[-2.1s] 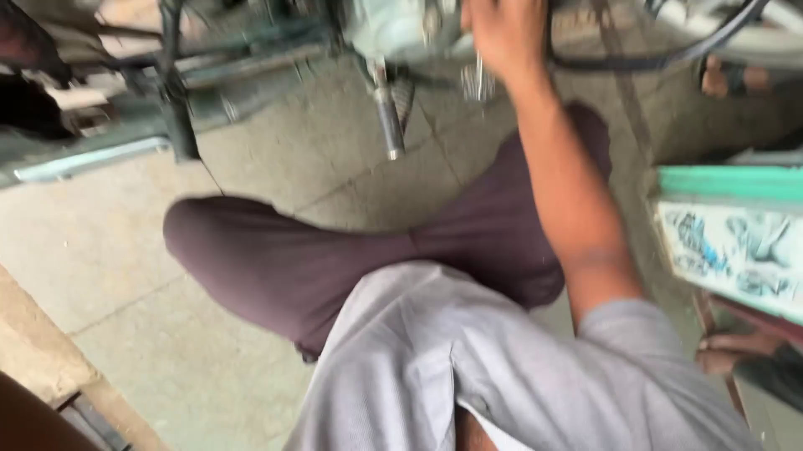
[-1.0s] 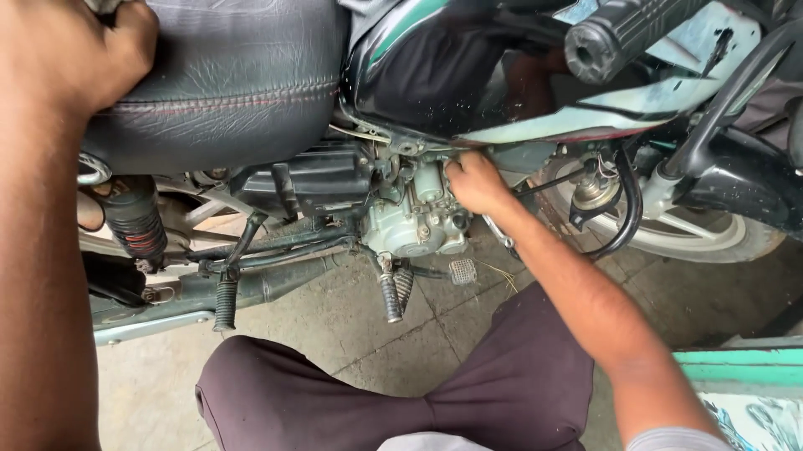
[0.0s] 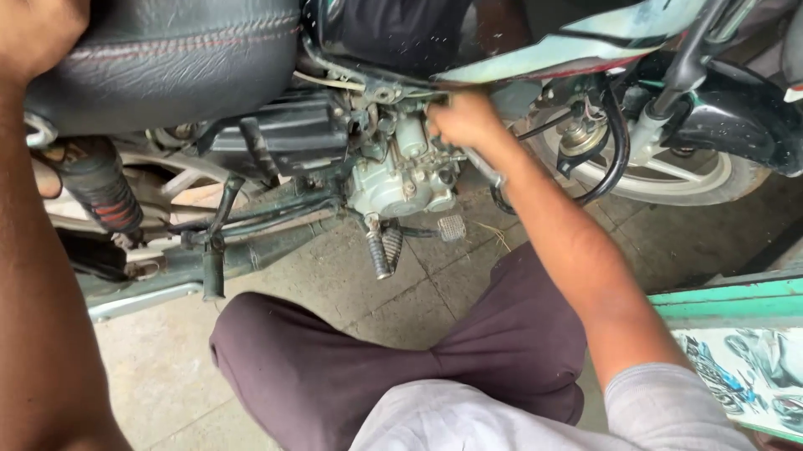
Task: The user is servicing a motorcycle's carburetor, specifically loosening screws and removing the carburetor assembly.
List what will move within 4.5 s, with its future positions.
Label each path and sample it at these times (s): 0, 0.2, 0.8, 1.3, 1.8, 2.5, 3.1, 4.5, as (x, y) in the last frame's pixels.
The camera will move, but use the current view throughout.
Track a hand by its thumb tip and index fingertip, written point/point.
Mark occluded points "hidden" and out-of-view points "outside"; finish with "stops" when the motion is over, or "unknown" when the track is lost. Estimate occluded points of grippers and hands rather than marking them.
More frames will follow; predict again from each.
silver wrench: (478, 163) (474, 165) (460, 173) hidden hidden (453, 191) (476, 168) (444, 188)
dirty grey rag: hidden (185, 118) (351, 286) (329, 286) (310, 286) (352, 292) stops
metal kick-start lever: (376, 248) (376, 248) (302, 257) hidden hidden (301, 264) stops
right hand: (428, 120)/(429, 126) (429, 122)/(433, 119) (429, 110)/(429, 109) (416, 138)/(423, 119) (390, 110)/(399, 107) (432, 114)/(432, 114) (423, 118)/(429, 116) (426, 119)/(433, 120)

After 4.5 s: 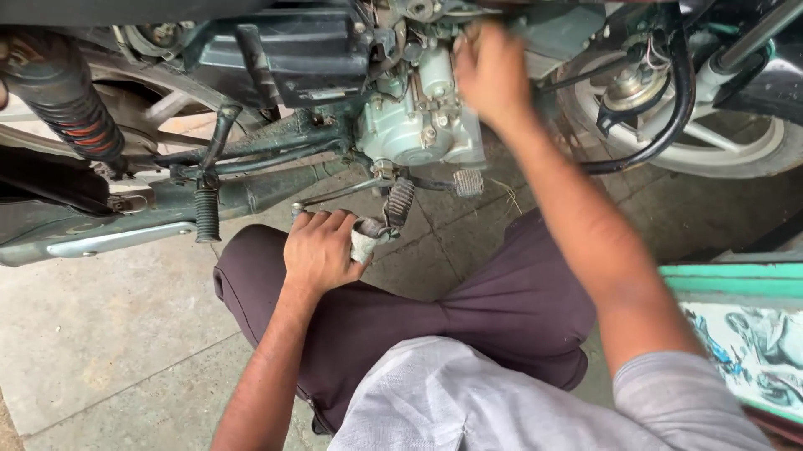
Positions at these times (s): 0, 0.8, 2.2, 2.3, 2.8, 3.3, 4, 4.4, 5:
silver wrench: (472, 129) hidden (481, 135) (513, 122) (524, 110) (508, 124) (515, 117) (455, 106) (443, 113)
right hand: (459, 44)/(466, 46) (463, 40)/(467, 45) (467, 39)/(472, 42) (466, 38)/(469, 36) (466, 39)/(470, 45) (475, 29)/(480, 33) (472, 26)/(472, 26) (460, 44)/(465, 50) (456, 46)/(467, 41)

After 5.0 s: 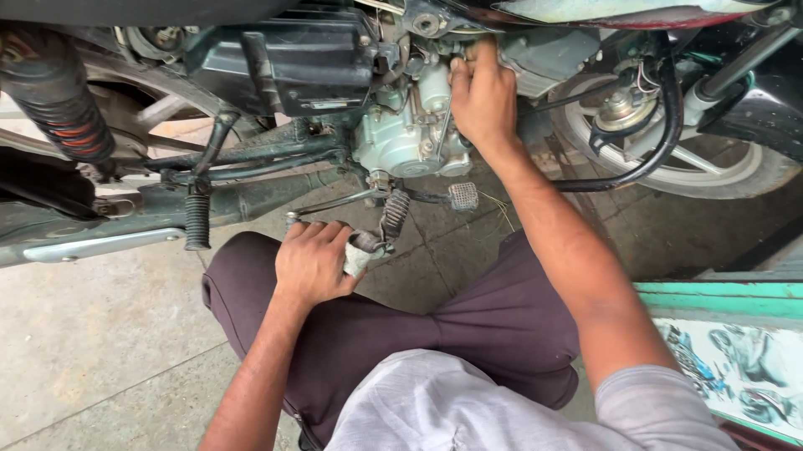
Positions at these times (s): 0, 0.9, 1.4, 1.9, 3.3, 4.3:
silver wrench: (445, 125) (484, 150) (454, 124) (454, 123) (448, 128) (408, 263)
dirty grey rag: (360, 254) (363, 254) (363, 254) (364, 256) (362, 257) (342, 254)
metal kick-start lever: (305, 212) (306, 214) (305, 213) (304, 216) (304, 213) (288, 183)
left hand: (365, 267)/(349, 236) (362, 268)/(348, 237) (364, 267)/(349, 238) (363, 269)/(347, 238) (362, 268)/(350, 239) (349, 264)/(345, 229)
right hand: (461, 60)/(472, 56) (474, 49)/(477, 55) (466, 57)/(471, 62) (461, 56)/(466, 60) (465, 59)/(475, 64) (429, 258)/(432, 254)

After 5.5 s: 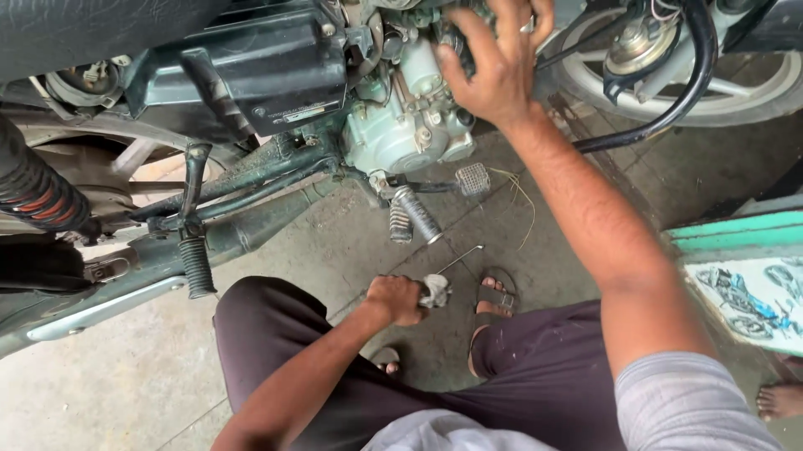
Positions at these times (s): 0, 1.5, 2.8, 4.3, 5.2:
dirty grey rag: (433, 291) (389, 279) (384, 265) stops
metal kick-start lever: (408, 203) (408, 203) (323, 222) (362, 207) (390, 195)
green hex key case: hidden hidden hidden (475, 147) (470, 178)
left hand: (425, 314)/(410, 303) (410, 294)/(410, 265) (318, 247)/(299, 216) (366, 234)/(362, 212) (385, 227)/(374, 211)
right hand: (441, 50)/(453, 30) (517, 194)/(519, 182) (547, 138)/(561, 112) (561, 160)/(559, 150) (483, 195)/(481, 193)

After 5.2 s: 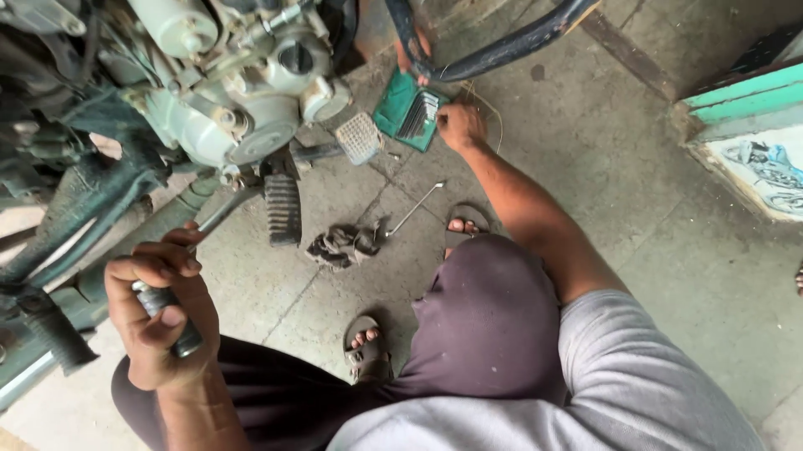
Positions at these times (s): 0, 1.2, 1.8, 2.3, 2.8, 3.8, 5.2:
metal kick-start lever: (163, 273) (155, 283) (151, 286) (155, 284) (150, 286) (153, 290) (147, 293)
green hex key case: (409, 110) (400, 100) (396, 100) (403, 111) (402, 115) (399, 116) (392, 125)
left hand: (182, 311)/(165, 292) (169, 328)/(156, 301) (163, 333)/(152, 304) (160, 330)/(153, 308) (155, 328)/(147, 306) (157, 334)/(152, 313) (152, 340)/(144, 313)
right hand: (439, 121)/(438, 118) (420, 120)/(430, 103) (418, 121)/(429, 103) (419, 120)/(429, 91) (413, 116)/(429, 101) (405, 122)/(425, 99) (400, 130)/(420, 93)

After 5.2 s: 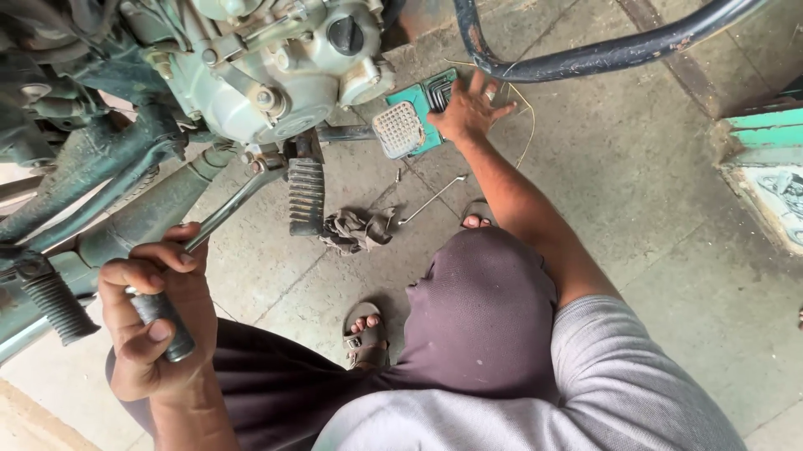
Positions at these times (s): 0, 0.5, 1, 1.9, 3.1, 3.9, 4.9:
metal kick-start lever: (161, 273) (164, 268) (165, 268) (173, 267) (190, 299) stops
green hex key case: (423, 111) (426, 116) (430, 119) (436, 123) (402, 147) stops
small metal hex key: hidden hidden hidden (463, 120) (285, 249) outside outside
left hand: (163, 328)/(156, 296) (165, 324)/(157, 290) (165, 323)/(160, 287) (177, 311)/(171, 273) (237, 274)/(254, 223) (83, 4)/outside outside
right hand: (432, 119)/(459, 84) (435, 120)/(454, 94) (448, 119)/(469, 90) (465, 135)/(466, 124) (304, 228)/(320, 223) (90, 65)/(135, 78) outside/(23, 29)

